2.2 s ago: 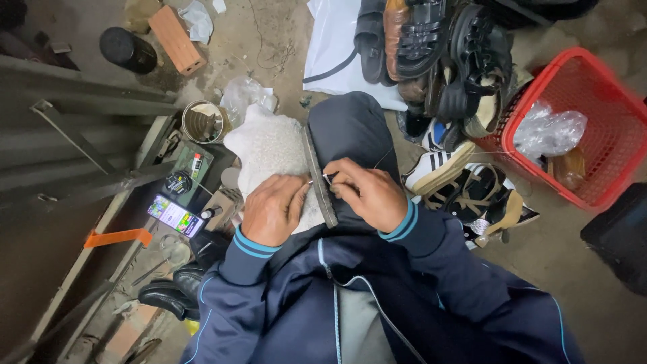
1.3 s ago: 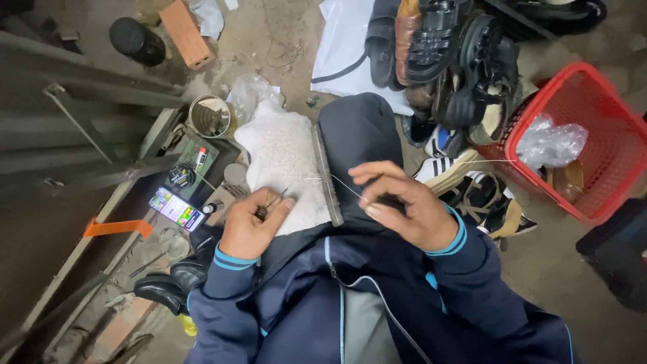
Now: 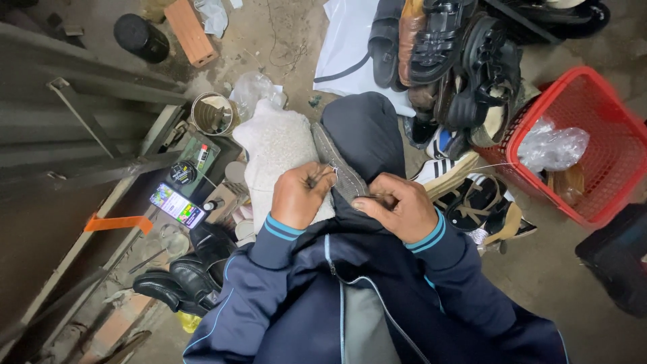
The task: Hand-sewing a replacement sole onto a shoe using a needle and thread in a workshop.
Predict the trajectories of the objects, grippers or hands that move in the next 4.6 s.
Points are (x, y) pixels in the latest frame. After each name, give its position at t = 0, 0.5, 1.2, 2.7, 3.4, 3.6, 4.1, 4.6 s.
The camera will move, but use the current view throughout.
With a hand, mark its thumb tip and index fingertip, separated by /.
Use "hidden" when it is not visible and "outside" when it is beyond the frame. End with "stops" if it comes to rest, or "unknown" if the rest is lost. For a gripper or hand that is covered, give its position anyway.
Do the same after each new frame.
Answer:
grey stitched shoe sole: (340, 167) (330, 173) (337, 171) (348, 160) (326, 171) stops
hooked sewing awl: (323, 177) (199, 213) (324, 204) (341, 175) (315, 175) (317, 178) (318, 177) (292, 193)
white sewing thread: (333, 171) (355, 180) (369, 198) (334, 164) (346, 172) (350, 171) (341, 171) (340, 177)
left hand: (333, 178)/(330, 179) (213, 217)/(221, 214) (329, 193)/(334, 180) (329, 193)/(346, 180) (299, 182)/(315, 176) (305, 186)/(313, 184) (318, 178)/(312, 189) (318, 201)/(281, 203)
right hand: (356, 201)/(371, 200) (382, 183)/(387, 191) (353, 217)/(357, 191) (368, 184)/(377, 177) (361, 184)/(363, 181) (370, 164)/(374, 150) (355, 177)/(343, 173) (354, 179)/(349, 151)

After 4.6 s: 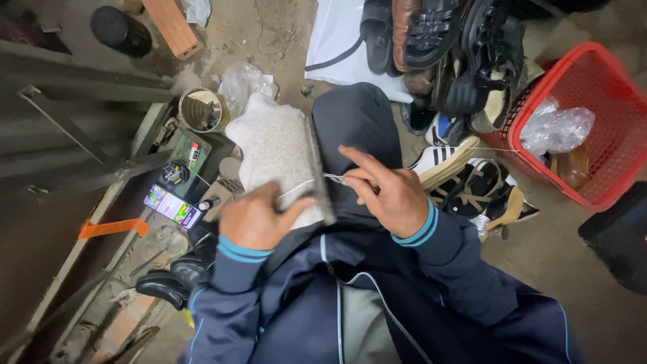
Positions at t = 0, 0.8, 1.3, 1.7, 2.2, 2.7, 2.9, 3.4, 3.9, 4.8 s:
grey stitched shoe sole: (319, 172) (319, 172) (328, 166) (336, 163) (321, 170) (323, 168) (332, 169) (345, 157) (342, 156) (330, 159)
hooked sewing awl: (286, 195) (283, 197) (318, 188) (329, 176) (192, 218) (311, 196) (321, 201) (333, 172) (343, 175) (324, 184)
white sewing thread: (335, 178) (302, 189) (318, 180) (322, 166) (355, 176) (338, 200) (357, 211) (339, 167) stops
left hand: (314, 203)/(276, 206) (300, 191)/(293, 162) (318, 209)/(307, 222) (324, 175)/(321, 174) (201, 220)/(204, 223) (313, 201)/(319, 186) (327, 194)/(336, 177) (323, 191)/(331, 174) (338, 193)/(348, 176) (317, 186)/(335, 180)
right hand: (350, 179)/(343, 150) (325, 231)/(329, 189) (335, 210)/(349, 188) (356, 198)/(374, 199) (424, 161)/(420, 168) (334, 220)/(343, 178) (353, 214)/(360, 194) (372, 180)/(379, 171) (370, 178)/(382, 164) (343, 201)/(355, 181)

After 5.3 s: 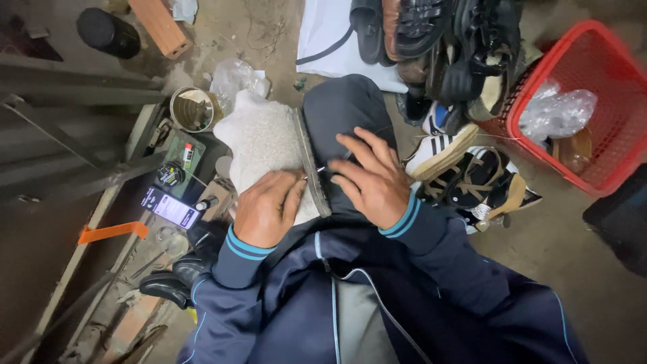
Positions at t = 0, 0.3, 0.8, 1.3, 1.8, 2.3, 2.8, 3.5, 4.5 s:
grey stitched shoe sole: (311, 163) (311, 163) (311, 163) (311, 163) (314, 162) (323, 156) (324, 155) (318, 159) (347, 158)
hooked sewing awl: (304, 178) (305, 177) (298, 186) (279, 204) (307, 191) (313, 187) (287, 198) (319, 197) (350, 172)
white sewing thread: (323, 169) (325, 178) (322, 177) (319, 190) (299, 186) (310, 177) (308, 174) (336, 186) (328, 163)
left hand: (301, 181)/(303, 186) (303, 178)/(303, 186) (307, 190)/(292, 196) (290, 205)/(273, 220) (308, 191)/(307, 178) (314, 181)/(306, 192) (294, 199)/(299, 194) (311, 189)/(315, 182) (340, 192)/(353, 176)
right hand: (338, 174)/(333, 164) (351, 198)/(342, 198) (341, 180)/(329, 159) (354, 189)/(343, 195) (325, 214)/(330, 165) (343, 194)/(363, 194) (335, 199)/(356, 187) (332, 213)/(340, 169) (375, 175)/(375, 163)

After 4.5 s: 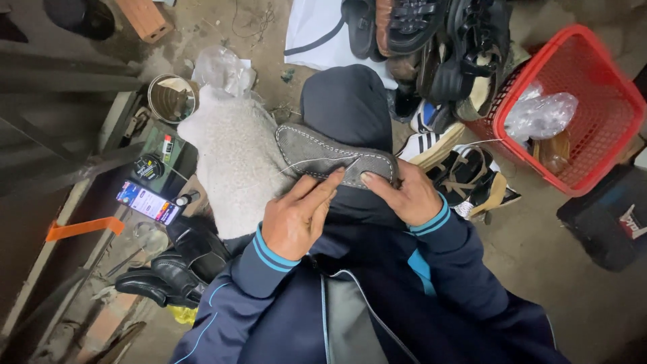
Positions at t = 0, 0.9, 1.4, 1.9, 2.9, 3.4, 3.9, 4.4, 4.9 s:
grey stitched shoe sole: (336, 158) (318, 159) (304, 157) (299, 164) (299, 164) (299, 164) (300, 160) (307, 160) (299, 163)
hooked sewing awl: (339, 173) (309, 182) (290, 177) (292, 181) (227, 213) (249, 212) (288, 210) (310, 182) (242, 216)
white sewing thread: (318, 160) (318, 160) (318, 160) (318, 160) (314, 183) (321, 197) (318, 184) (301, 165) (317, 181)
left hand: (328, 193)/(342, 177) (289, 196)/(315, 182) (277, 189)/(300, 176) (287, 184)/(294, 180) (260, 209)/(223, 226) (262, 202)/(262, 217) (297, 205)/(296, 210) (306, 177)/(302, 170) (256, 210)/(260, 213)
right hand: (364, 175)/(364, 163) (330, 193)/(344, 178) (302, 209)/(320, 175) (325, 179)/(323, 176) (330, 181)/(322, 160) (361, 218)/(356, 227) (311, 208)/(320, 178) (330, 200)/(335, 186) (327, 206)/(335, 193)

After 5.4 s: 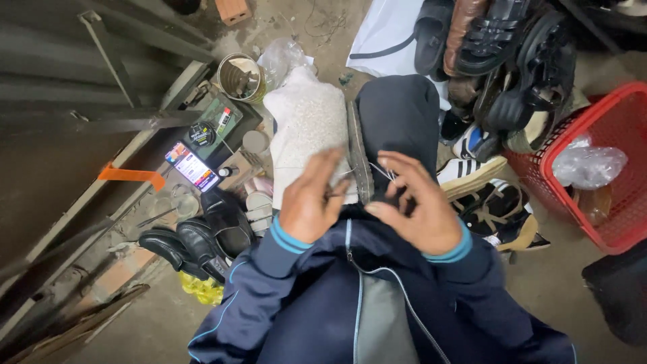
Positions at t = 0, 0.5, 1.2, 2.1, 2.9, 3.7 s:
grey stitched shoe sole: (360, 152) (368, 153) (384, 150) (382, 147) (368, 146) (359, 148)
hooked sewing awl: (336, 185) (366, 200) (381, 170) (393, 171) (371, 174) (357, 166)
white sewing thread: (381, 170) (397, 190) (359, 157) (359, 157) (359, 157) (377, 171)
left hand: (348, 180)/(345, 148) (357, 185)/(366, 178) (363, 187)/(376, 171) (383, 183)/(396, 174) (365, 181)/(378, 174) (351, 171)/(359, 166)
right hand: (370, 207)/(384, 160) (373, 198)/(390, 193) (410, 179)/(413, 167) (411, 180)/(416, 165) (373, 189)/(396, 179) (383, 175)/(381, 171)

